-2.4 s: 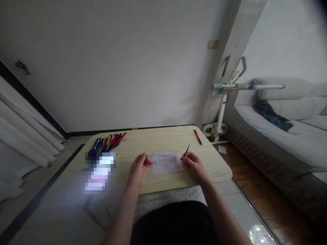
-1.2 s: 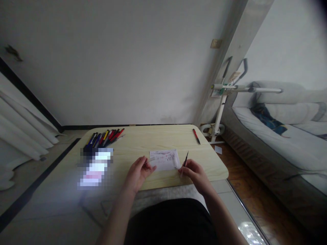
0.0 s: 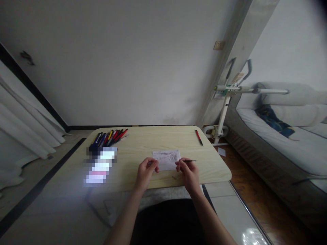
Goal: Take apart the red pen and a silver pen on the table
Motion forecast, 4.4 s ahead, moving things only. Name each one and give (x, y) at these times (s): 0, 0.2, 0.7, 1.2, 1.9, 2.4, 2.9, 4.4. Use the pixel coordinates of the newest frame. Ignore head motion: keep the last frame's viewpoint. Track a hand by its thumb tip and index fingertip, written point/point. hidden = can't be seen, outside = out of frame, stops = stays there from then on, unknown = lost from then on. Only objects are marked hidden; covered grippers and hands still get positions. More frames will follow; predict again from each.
thin dark pen with silver tip: (186, 161) (186, 162) (186, 196) hidden hidden hidden (179, 151) (189, 155)
right hand: (181, 161)/(180, 161) (184, 165)/(183, 166) (182, 201)/(179, 201) (167, 201)/(167, 202) (179, 172)/(178, 173) (176, 153)/(176, 153) (175, 152)/(178, 153) (188, 156)/(186, 156)

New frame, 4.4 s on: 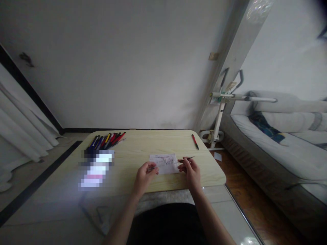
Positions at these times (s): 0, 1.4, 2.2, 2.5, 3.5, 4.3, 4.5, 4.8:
thin dark pen with silver tip: (186, 159) (171, 167) (171, 167) (170, 167) (164, 168) stops
left hand: (158, 169)/(156, 166) (161, 173)/(160, 170) (162, 174)/(160, 171) (162, 174)/(160, 171) (156, 168)/(152, 165) (155, 166)/(152, 166) (155, 166)/(151, 164) (157, 169)/(155, 167)
right hand: (185, 160)/(183, 160) (175, 166)/(172, 169) (174, 167)/(172, 172) (174, 167)/(172, 173) (170, 168)/(166, 171) (170, 169)/(166, 170) (170, 169)/(165, 172) (171, 169)/(167, 176)

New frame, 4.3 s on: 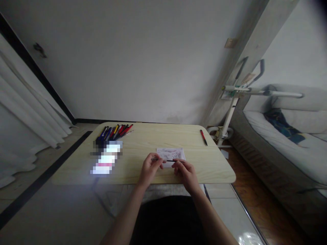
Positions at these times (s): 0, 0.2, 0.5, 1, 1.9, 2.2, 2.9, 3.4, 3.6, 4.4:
thin dark pen with silver tip: (171, 161) (171, 160) (171, 161) (170, 160) (164, 160) (163, 161) (162, 163) stops
left hand: (162, 159)/(160, 159) (162, 159)/(159, 156) (164, 162)/(163, 160) (162, 159)/(159, 155) (158, 156)/(151, 152) stops
right hand: (178, 162)/(173, 164) (178, 163)/(173, 165) (179, 163)/(174, 169) (178, 163)/(173, 165) (171, 168)/(168, 163) (169, 169)/(166, 169) (167, 172)/(166, 177) stops

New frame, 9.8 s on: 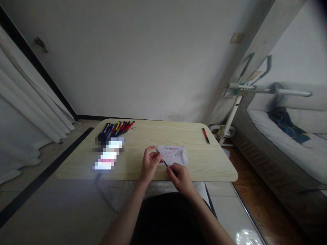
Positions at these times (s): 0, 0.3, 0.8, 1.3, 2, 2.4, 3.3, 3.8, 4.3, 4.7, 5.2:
thin dark pen with silver tip: (164, 161) (164, 161) (163, 161) (165, 160) (167, 159) (167, 159) (169, 157) stops
left hand: (162, 155)/(156, 148) (163, 156)/(157, 148) (161, 155)/(155, 147) (164, 156)/(158, 147) (167, 157)/(162, 145) (167, 157)/(162, 146) (170, 157)/(165, 144) (170, 159)/(166, 146) (170, 158)/(166, 143) stops

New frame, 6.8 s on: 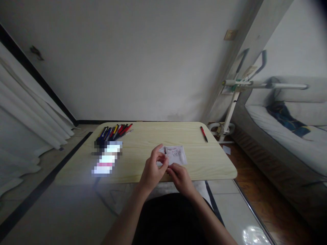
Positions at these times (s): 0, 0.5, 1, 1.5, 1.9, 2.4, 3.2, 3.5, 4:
left hand: (167, 160)/(163, 146) (165, 157)/(159, 143) (167, 161)/(163, 145) (166, 158)/(160, 142) (165, 159)/(160, 143) (166, 159)/(160, 144) (166, 159)/(160, 144) (166, 159)/(161, 144) (161, 157)/(152, 146)

